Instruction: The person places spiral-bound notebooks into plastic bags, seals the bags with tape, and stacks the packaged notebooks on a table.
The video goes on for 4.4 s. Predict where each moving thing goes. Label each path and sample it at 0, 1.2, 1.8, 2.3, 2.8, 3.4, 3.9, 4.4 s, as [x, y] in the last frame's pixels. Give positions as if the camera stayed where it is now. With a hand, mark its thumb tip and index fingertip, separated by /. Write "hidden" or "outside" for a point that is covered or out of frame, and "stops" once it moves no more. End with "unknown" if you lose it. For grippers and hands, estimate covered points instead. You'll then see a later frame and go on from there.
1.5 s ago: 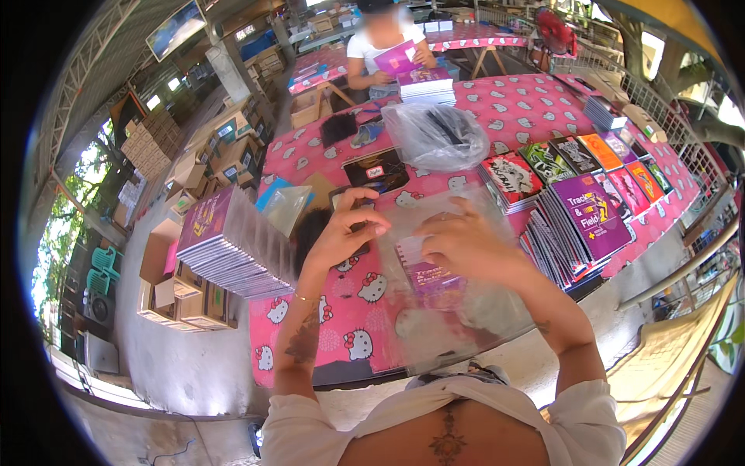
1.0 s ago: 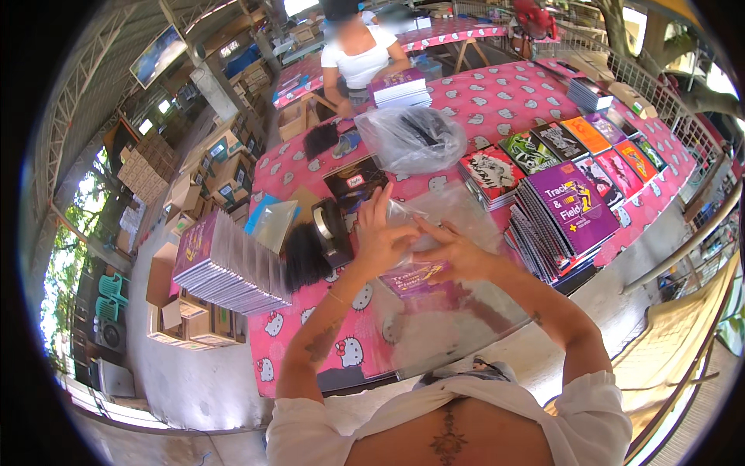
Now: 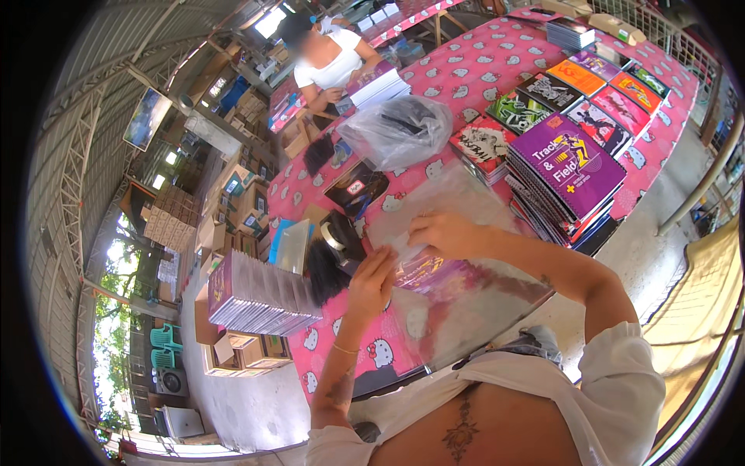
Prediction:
plastic-wrapped bundle of purple notebooks: [426, 261] [421, 260] [420, 257] [426, 261] [426, 270] [401, 290] [401, 295] [408, 293]
left hand: [396, 274]/[394, 256] [340, 258]/[341, 256] [394, 232]/[392, 229] [421, 254]/[396, 224] [405, 302]/[388, 287] [340, 260]/[343, 258] [342, 271]/[338, 268] [357, 258]/[359, 255]
right hand: [429, 259]/[411, 245] [415, 231]/[412, 220] [412, 232]/[408, 219] [409, 236]/[403, 212] [450, 251]/[441, 237] [383, 276]/[374, 255] [377, 285]/[374, 259] [417, 281]/[403, 262]

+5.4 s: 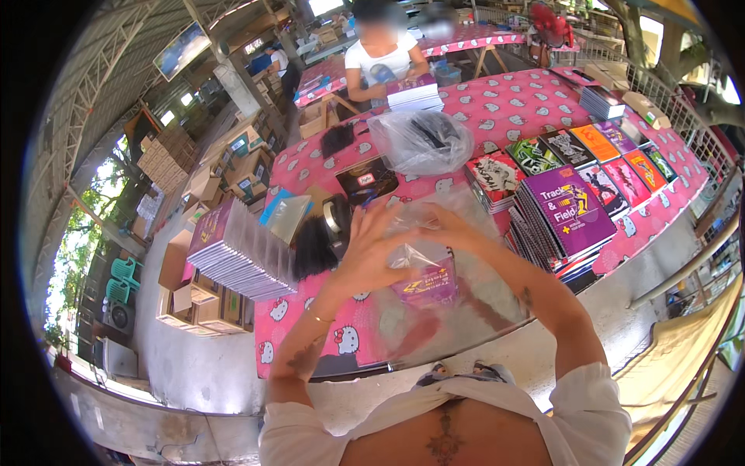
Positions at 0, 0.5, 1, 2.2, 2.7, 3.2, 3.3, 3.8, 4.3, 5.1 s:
plastic-wrapped bundle of purple notebooks: [423, 275] [415, 275] [417, 288] [421, 278] [419, 279] [413, 281] [414, 279] [325, 251] [201, 226] [199, 227]
left hand: [408, 255]/[407, 225] [390, 253]/[395, 241] [397, 283]/[396, 261] [340, 245]/[337, 249] [327, 260]/[324, 263] [407, 259]/[413, 259] [405, 256]/[416, 252] [298, 271]/[279, 255] [187, 238]/[186, 269] [529, 243]/[550, 213]
right hand: [414, 237]/[414, 223] [399, 220]/[388, 192] [419, 277]/[411, 255] [420, 247]/[419, 234] [418, 247]/[416, 233] [412, 250]/[410, 220] [418, 251]/[418, 216] [401, 247]/[404, 196] [580, 183]/[589, 169] [570, 186]/[568, 195]

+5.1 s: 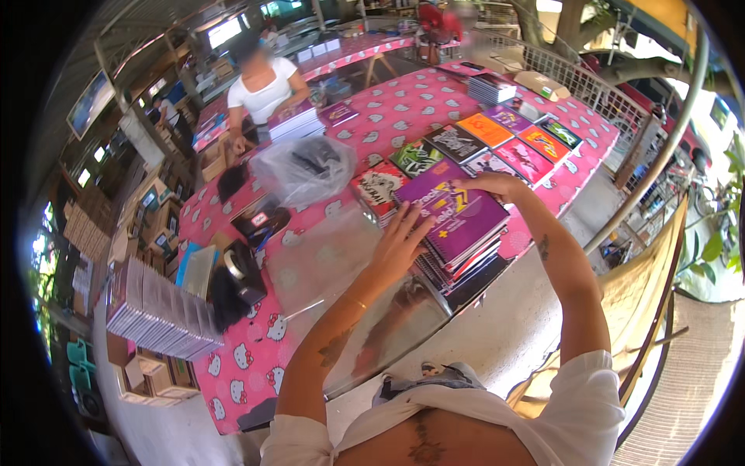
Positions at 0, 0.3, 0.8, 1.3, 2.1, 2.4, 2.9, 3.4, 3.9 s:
stack of spiral notebooks with purple cover: [452, 212] [435, 211] [229, 347] [225, 381] [223, 380] [231, 379] [312, 315] [332, 295] [334, 292]
left hand: [423, 249]/[436, 217] [408, 262]/[412, 235] [252, 364]/[223, 352] [244, 390]/[221, 377] [258, 384]/[219, 353] [246, 385]/[217, 366] [292, 314]/[296, 313] [314, 312]/[303, 322] [324, 370]/[322, 366]
right hand: [456, 184]/[459, 192] [443, 178]/[432, 188] [270, 339]/[244, 296] [247, 374]/[233, 335] [249, 380]/[240, 344] [243, 383]/[230, 345] [340, 305]/[339, 310] [374, 295]/[380, 294] [394, 341]/[394, 333]

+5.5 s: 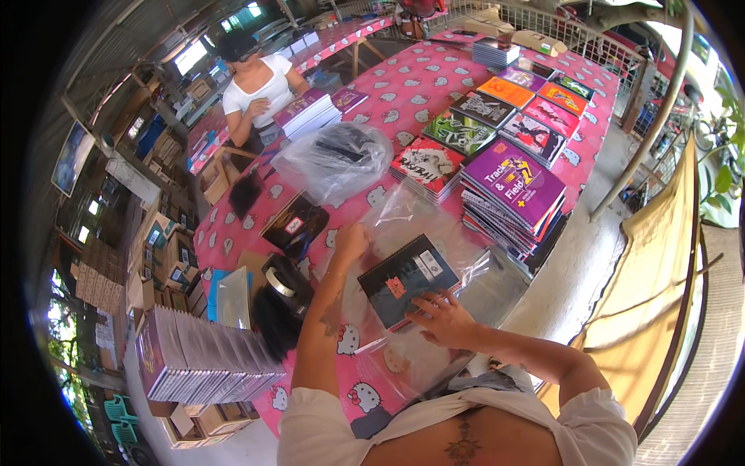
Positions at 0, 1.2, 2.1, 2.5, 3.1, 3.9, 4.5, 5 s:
stack of spiral notebooks with purple cover: [407, 282] [404, 286] [404, 286] [404, 286] [404, 286] [406, 287] [392, 292] [388, 302]
clear plastic wrapping sheet: [419, 285] [407, 285] [405, 280] [405, 283] [398, 289] [400, 288] [378, 278] [386, 285]
left hand: [366, 236]/[361, 232] [415, 292]/[410, 285] [415, 297]/[407, 284] [317, 336]/[309, 323] [299, 330]/[297, 330] [423, 306]/[407, 309] [340, 312]/[335, 304] [301, 309]/[302, 308]
right hand: [425, 334]/[409, 316] [426, 326]/[412, 303] [437, 296]/[425, 265] [444, 304]/[429, 283] [440, 311]/[429, 295] [423, 295]/[414, 276] [400, 229]/[395, 227] [342, 315]/[346, 299]

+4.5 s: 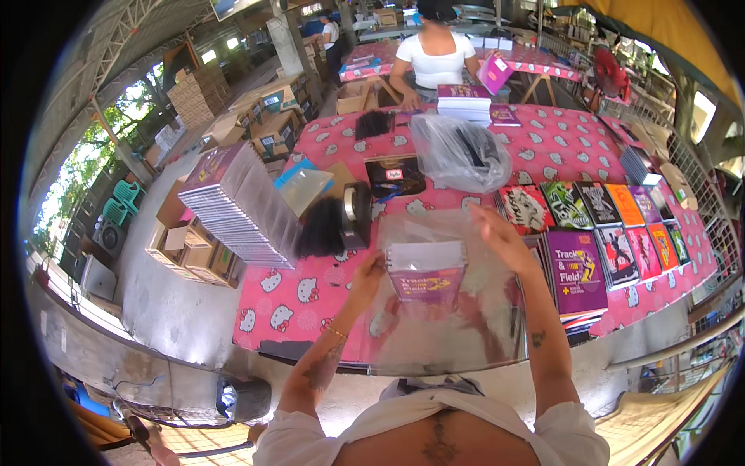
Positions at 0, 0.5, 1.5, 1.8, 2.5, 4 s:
left hand: [378, 259]/[380, 250] [351, 234]/[353, 234] [393, 231]/[397, 229] [434, 249]/[439, 243] [403, 243]/[413, 229] [349, 228]/[346, 228]
right hand: [472, 232]/[469, 231] [384, 253]/[396, 246] [464, 263]/[478, 238] [441, 295]/[431, 266] [433, 212]/[424, 202] [438, 248]/[437, 235]

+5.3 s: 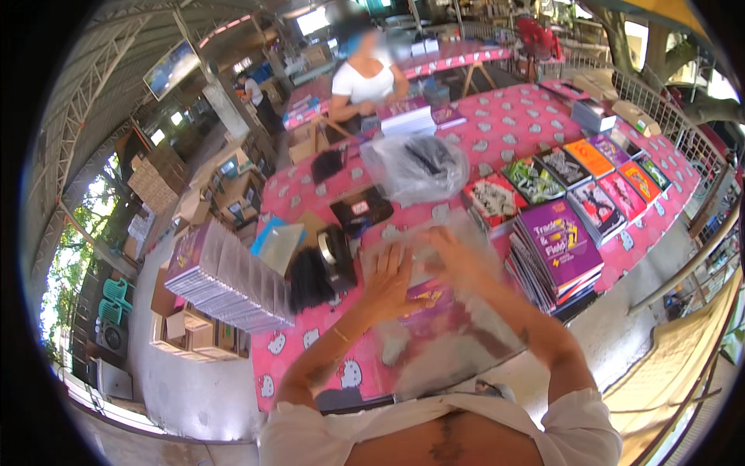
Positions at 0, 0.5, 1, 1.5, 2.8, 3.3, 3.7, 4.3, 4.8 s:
stack of spiral notebooks with purple cover: [417, 289] [418, 285] [417, 298] [401, 313] [413, 310] stops
clear plastic wrapping sheet: [417, 280] [418, 272] [411, 273] [396, 305] [410, 297] [421, 291] [418, 297] [413, 289] [415, 298]
left hand: [429, 290]/[409, 257] [395, 321]/[376, 300] [351, 275]/[353, 265] [337, 274]/[337, 272] [368, 282]/[369, 275] [406, 277]/[408, 271] [418, 274]/[399, 233] [395, 290]/[394, 269] [403, 309]/[403, 287]
right hand: [423, 271]/[423, 247] [454, 286]/[440, 269] [439, 241]/[436, 230] [384, 308]/[383, 294] [451, 286]/[458, 245] [444, 322]/[423, 296] [432, 298]/[419, 284] [396, 267]/[385, 230] [436, 303]/[421, 268]

